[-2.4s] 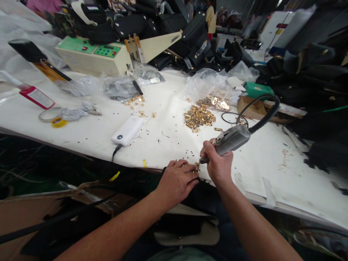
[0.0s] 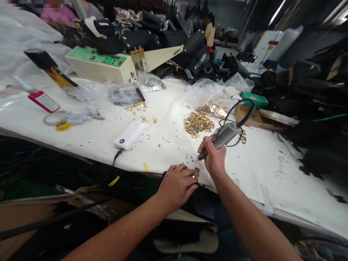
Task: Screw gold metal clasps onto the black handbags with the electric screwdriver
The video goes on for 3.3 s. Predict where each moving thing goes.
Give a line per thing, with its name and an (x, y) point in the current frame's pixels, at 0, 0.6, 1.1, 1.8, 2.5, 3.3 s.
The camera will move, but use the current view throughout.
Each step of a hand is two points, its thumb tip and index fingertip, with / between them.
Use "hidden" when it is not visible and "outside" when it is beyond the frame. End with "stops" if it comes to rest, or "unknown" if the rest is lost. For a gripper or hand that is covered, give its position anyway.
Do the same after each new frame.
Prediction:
gray electric screwdriver: (222, 138) (240, 150) (235, 155) (233, 154) (227, 151) (209, 150)
right hand: (205, 138)/(205, 146) (221, 148)/(219, 158) (216, 153)/(214, 164) (214, 154)/(214, 165) (208, 151)/(208, 162) (190, 158)/(197, 166)

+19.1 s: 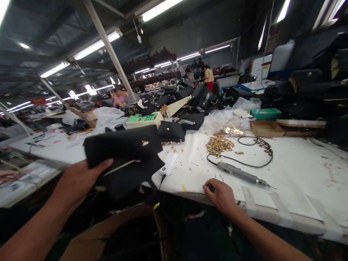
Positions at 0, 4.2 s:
black handbag: (125, 158) (196, 143)
left hand: (107, 174)/(97, 176) (100, 146)/(104, 144)

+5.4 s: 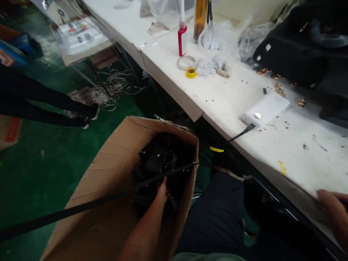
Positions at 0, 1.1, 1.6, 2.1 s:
black handbag: (155, 185) (156, 158) hidden hidden
left hand: (166, 180)/(166, 182) (155, 158)/(153, 155) unknown

